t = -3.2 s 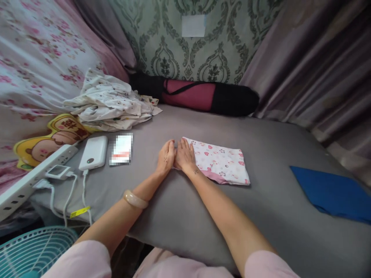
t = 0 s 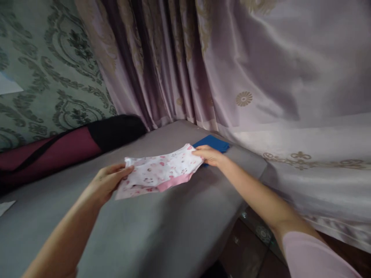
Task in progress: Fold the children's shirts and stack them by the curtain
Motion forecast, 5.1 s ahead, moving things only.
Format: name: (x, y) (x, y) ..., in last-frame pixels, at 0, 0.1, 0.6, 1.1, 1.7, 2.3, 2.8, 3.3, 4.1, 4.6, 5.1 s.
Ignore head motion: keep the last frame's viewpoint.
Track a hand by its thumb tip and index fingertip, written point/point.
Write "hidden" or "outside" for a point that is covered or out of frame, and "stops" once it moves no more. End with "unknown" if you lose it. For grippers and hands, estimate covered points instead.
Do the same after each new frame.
folded white shirt with pink print and collar: (161, 171) (172, 164) (209, 139) (206, 142) (168, 162) stops
left hand: (136, 170)/(134, 168) (150, 163)/(147, 161) (195, 149)/(190, 144) (193, 153)/(184, 150) (198, 163)/(198, 156) (176, 178)/(177, 169) (98, 220)/(99, 208) (91, 222)/(94, 208) unknown
right hand: (192, 154)/(190, 154) (200, 151)/(198, 149) (225, 132)/(220, 130) (223, 136)/(220, 130) (210, 140)/(213, 136) (194, 147)/(193, 143) (187, 157)/(182, 150) (155, 186)/(153, 177) (120, 227)/(116, 214) stops

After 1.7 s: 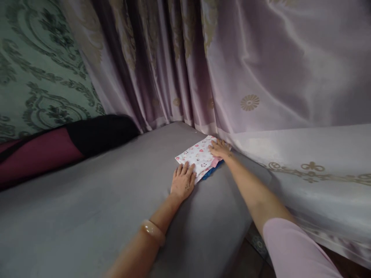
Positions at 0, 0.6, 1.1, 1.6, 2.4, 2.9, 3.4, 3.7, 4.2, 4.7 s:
white baby shirt with hippo print: hidden hidden hidden hidden hidden hidden hidden outside outside (36, 244)
left hand: (195, 174)/(194, 165) (168, 192)/(170, 181) (66, 250)/(72, 230) (55, 256)/(63, 233) unknown
right hand: (209, 145)/(211, 141) (191, 154)/(190, 149) (183, 166)/(178, 157) (143, 202)/(142, 189) (95, 260)/(92, 239) (93, 260)/(91, 239) (91, 262)/(89, 242) (70, 261)/(70, 253) outside/(40, 212) (79, 190)/(74, 192)

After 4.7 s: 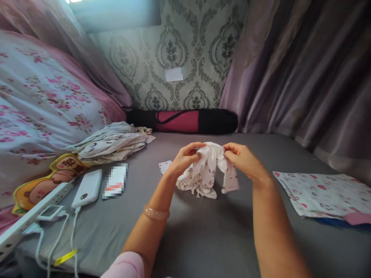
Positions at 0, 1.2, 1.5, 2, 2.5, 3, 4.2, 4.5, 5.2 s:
white baby shirt with hippo print: (204, 168) (212, 172) (216, 172) (217, 172) (210, 158) (211, 168) (204, 162) (202, 151) (200, 192)
left hand: (204, 156)/(206, 146) (206, 154)/(207, 161) (203, 162)/(205, 163) (204, 164)/(203, 166) (193, 134)/(193, 135) (186, 125)/(185, 129) (191, 131)/(190, 133) (188, 124)/(185, 128) (164, 140)/(160, 142)
right hand: (224, 154)/(219, 153) (231, 151)/(232, 154) (238, 151)/(239, 153) (238, 151)/(239, 153) (238, 140)/(236, 142) (246, 134)/(239, 135) (235, 135)/(231, 137) (236, 130)/(232, 131) (257, 149)/(249, 144)

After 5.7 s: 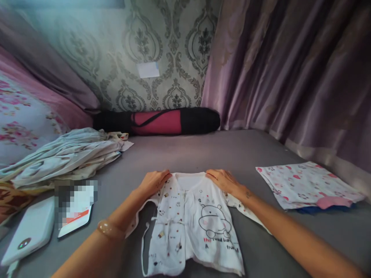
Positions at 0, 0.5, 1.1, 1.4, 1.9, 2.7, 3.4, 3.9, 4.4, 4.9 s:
white baby shirt with hippo print: (189, 218) (187, 189) (187, 182) (185, 181) stops
left hand: (171, 175)/(168, 178) (171, 158)/(167, 160) (173, 153)/(171, 154) (175, 155)/(175, 155) (205, 159)/(207, 157) (214, 165)/(209, 156) (215, 165)/(210, 157) (216, 166)/(211, 157) (212, 166)/(210, 157) (217, 163)/(211, 153)
right hand: (208, 174)/(207, 177) (201, 158)/(202, 159) (199, 153)/(197, 155) (200, 154)/(197, 153) (232, 178)/(233, 173) (252, 165)/(244, 164) (246, 162)/(241, 157) (247, 165)/(244, 163) (211, 163)/(213, 158) (238, 167)/(238, 161)

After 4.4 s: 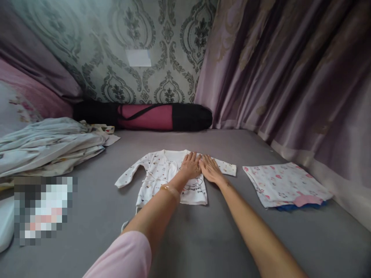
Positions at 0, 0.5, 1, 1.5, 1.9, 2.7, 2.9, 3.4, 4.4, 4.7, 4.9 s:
left hand: (201, 165)/(199, 155) (205, 162)/(200, 152) (123, 167)/(120, 173) (125, 164)/(120, 165) (119, 159)/(113, 163) (105, 161)/(105, 162) (108, 159)/(101, 163) (158, 179)/(162, 178) (159, 183)/(161, 186) (167, 178)/(170, 180) (174, 179)/(177, 181)
right hand: (200, 162)/(202, 156) (225, 167)/(226, 160) (188, 152)/(186, 151) (153, 152)/(150, 150) (143, 158)/(149, 151) (142, 159)/(146, 152) (145, 153)/(148, 148) (172, 177)/(173, 178) (181, 169)/(179, 170) (180, 169)/(177, 165) (178, 169)/(174, 165)

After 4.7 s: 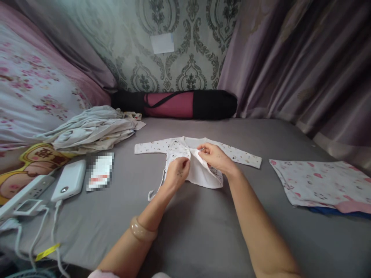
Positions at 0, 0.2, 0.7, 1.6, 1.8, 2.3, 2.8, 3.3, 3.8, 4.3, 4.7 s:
left hand: (187, 161)/(189, 164) (193, 163)/(196, 165) (201, 171)/(204, 169) (198, 194)/(197, 190) (167, 181)/(163, 179) (169, 177)/(169, 172) (167, 177)/(169, 169) (164, 181)/(168, 176) (168, 176)/(170, 171) (187, 161)/(184, 167) (186, 163)/(182, 167)
right hand: (199, 153)/(196, 150) (197, 153)/(194, 149) (191, 157)/(187, 153) (206, 156)/(201, 155) (222, 174)/(219, 172) (218, 184)/(221, 173) (219, 184)/(220, 174) (222, 184)/(218, 178) (223, 186)/(216, 186) (223, 187)/(217, 190) (225, 188)/(217, 185)

